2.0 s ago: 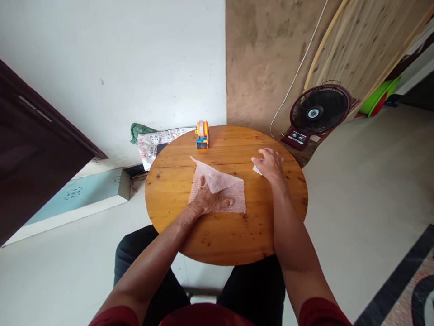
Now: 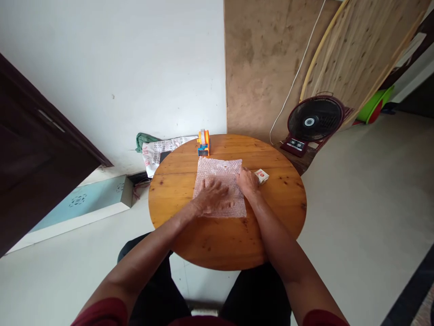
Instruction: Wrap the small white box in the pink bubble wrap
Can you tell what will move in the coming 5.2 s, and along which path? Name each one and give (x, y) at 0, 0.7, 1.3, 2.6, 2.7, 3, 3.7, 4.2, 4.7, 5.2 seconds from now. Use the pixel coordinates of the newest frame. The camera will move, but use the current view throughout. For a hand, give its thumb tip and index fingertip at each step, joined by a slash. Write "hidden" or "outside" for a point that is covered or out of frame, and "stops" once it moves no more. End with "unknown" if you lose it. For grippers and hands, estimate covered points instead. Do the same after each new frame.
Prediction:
small white box: (261, 176) (257, 176) (229, 175) (224, 176) (222, 176) (223, 177) (218, 186) stops
left hand: (233, 205)/(229, 190) (236, 197)/(232, 178) (236, 197)/(232, 176) (222, 200)/(220, 179) (222, 200)/(218, 174) (222, 200)/(216, 172) (211, 194)/(212, 171) (212, 192)/(214, 173) (212, 196)/(220, 179) (214, 196)/(222, 181)
right hand: (239, 173)/(240, 173) (253, 178)/(260, 164) (226, 176)/(226, 166) (226, 185)/(224, 169) (226, 184)/(224, 172) (225, 183)/(225, 173) (223, 193)/(218, 183) (221, 194)/(219, 185) (222, 196)/(217, 181) (226, 178)/(225, 169)

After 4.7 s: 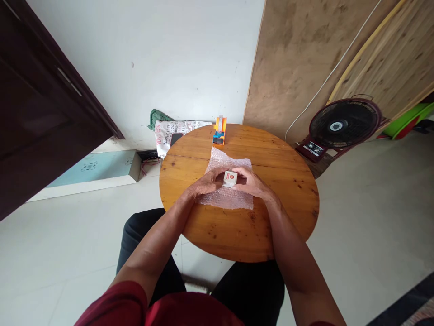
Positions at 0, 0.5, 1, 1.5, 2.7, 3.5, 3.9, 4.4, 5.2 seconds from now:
pink bubble wrap sheet: (227, 181) (228, 182) (227, 179) (229, 179) (228, 182) (230, 182) (230, 183) (232, 174) (232, 174)
left hand: (224, 186)/(235, 171) (226, 187)/(236, 173) (227, 187)/(236, 175) (226, 187)/(235, 175) (226, 187)/(233, 176) (217, 202)/(224, 196) (218, 207)/(225, 194) (226, 181)/(225, 183) (234, 175)/(226, 176)
right hand: (233, 188)/(231, 173) (241, 171)/(240, 162) (241, 172)/(240, 162) (241, 172)/(240, 163) (243, 169)/(243, 159) (236, 180)/(233, 167) (232, 185)/(229, 174) (238, 171)/(232, 166) (236, 175)/(238, 178)

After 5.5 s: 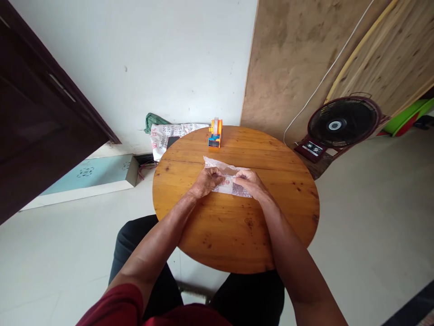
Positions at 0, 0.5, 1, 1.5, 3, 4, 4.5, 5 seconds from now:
pink bubble wrap sheet: (227, 178) (227, 178) (227, 176) (222, 175) (223, 176) (228, 174) (234, 172) (233, 171)
left hand: (230, 179)/(222, 181) (230, 180)/(221, 179) (227, 179)/(221, 178) (227, 177)/(222, 176) (215, 184)/(203, 180) (221, 179)/(218, 180) (227, 182)/(224, 184) (224, 188)/(226, 190)
right hand: (233, 179)/(236, 181) (234, 178)/(235, 178) (238, 179)/(232, 180) (224, 192)/(223, 186) (230, 188)/(225, 186) (226, 188)/(223, 185) (229, 188)/(226, 169) (228, 189)/(226, 168)

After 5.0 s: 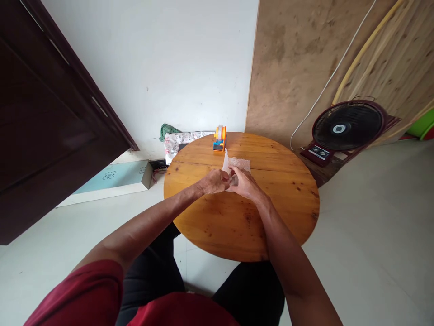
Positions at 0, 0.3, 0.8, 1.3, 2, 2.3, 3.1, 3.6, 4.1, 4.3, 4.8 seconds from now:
left hand: (225, 185)/(227, 187) (226, 184)/(227, 188) (232, 182)/(232, 182) stops
right hand: (229, 187)/(227, 168) (229, 187)/(227, 168) (240, 185)/(233, 169) (234, 160)/(237, 165) (239, 158)/(243, 164) (245, 177)/(247, 174) (245, 184)/(251, 189) (243, 182)/(246, 185) (236, 175)/(237, 180) (235, 175)/(234, 178) (234, 176)/(232, 178)

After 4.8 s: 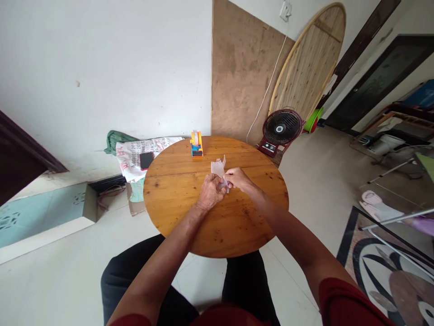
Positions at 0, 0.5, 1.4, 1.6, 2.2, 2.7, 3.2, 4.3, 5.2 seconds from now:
left hand: (224, 187)/(224, 184) (222, 182)/(219, 178) (222, 183)/(219, 175) (221, 184)/(218, 174) (220, 184)/(224, 171) (220, 184)/(223, 179) stops
right hand: (224, 177)/(224, 180) (224, 184)/(223, 185) (227, 179)/(221, 181) (232, 168)/(225, 167) (221, 167)/(217, 170) (226, 162)/(226, 157) (218, 163)/(221, 166) (218, 164)/(221, 167) (218, 159)/(221, 161)

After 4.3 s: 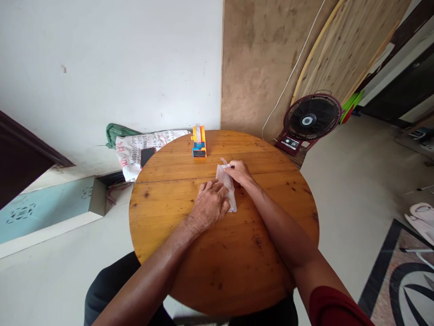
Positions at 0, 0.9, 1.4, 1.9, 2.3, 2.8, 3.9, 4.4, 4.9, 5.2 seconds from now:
pink bubble wrap sheet: (227, 187) (226, 186) (225, 188) (223, 193) (224, 197) (224, 203) (223, 202) (225, 201) (224, 203) (223, 204)
left hand: (225, 200)/(229, 194) (224, 199)/(228, 193) (223, 198)/(220, 186) (222, 196)/(216, 185) (221, 196)/(219, 189) (218, 203)/(222, 194) (218, 213)/(220, 208) (226, 205)/(226, 210) (221, 202)/(221, 207) (219, 205)/(218, 201)
right hand: (224, 169)/(228, 173) (223, 166)/(227, 167) (222, 173)/(228, 175) (224, 184)/(230, 186) (227, 196)/(231, 198) (228, 208)/(228, 207) (228, 200)/(229, 200) (227, 198)/(233, 202) (228, 208)/(233, 208) (229, 212)/(227, 214)

